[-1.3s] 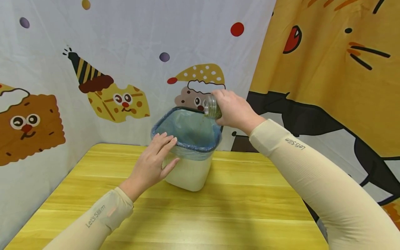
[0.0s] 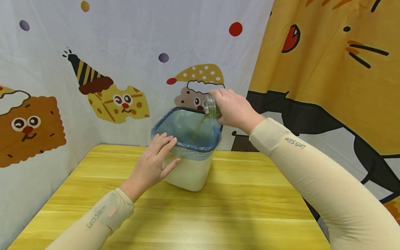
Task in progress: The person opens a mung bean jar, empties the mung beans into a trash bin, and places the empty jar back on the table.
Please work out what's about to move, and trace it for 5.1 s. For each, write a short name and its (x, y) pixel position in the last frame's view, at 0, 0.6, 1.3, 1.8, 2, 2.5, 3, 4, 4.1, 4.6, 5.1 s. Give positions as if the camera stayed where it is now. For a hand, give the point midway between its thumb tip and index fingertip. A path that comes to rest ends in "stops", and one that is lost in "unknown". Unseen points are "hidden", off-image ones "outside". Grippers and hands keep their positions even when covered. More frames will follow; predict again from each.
small clear jar: (215, 106) (215, 106) (214, 107) (214, 107) (213, 107) (212, 107) (210, 109) (200, 117) (199, 118) (194, 129) (193, 132)
right hand: (215, 107) (215, 107) (215, 108) (215, 108) (214, 109) (213, 107) (207, 102) (197, 110) (197, 112) (191, 124) (189, 129)

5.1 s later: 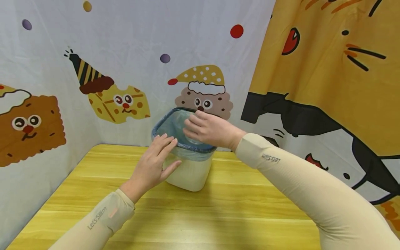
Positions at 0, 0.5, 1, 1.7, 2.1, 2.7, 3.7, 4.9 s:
small clear jar: (194, 132) (198, 123) (233, 100) (259, 149) (250, 169) (237, 180) (233, 176) (229, 173)
right hand: (191, 129) (196, 118) (231, 100) (258, 147) (248, 169) (237, 179) (234, 176) (230, 174)

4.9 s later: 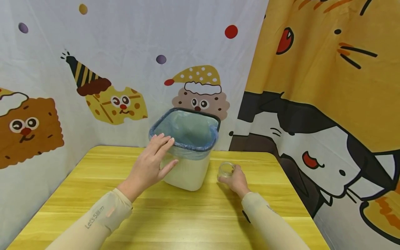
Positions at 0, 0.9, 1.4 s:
left hand: (176, 150) (165, 159) (156, 189)

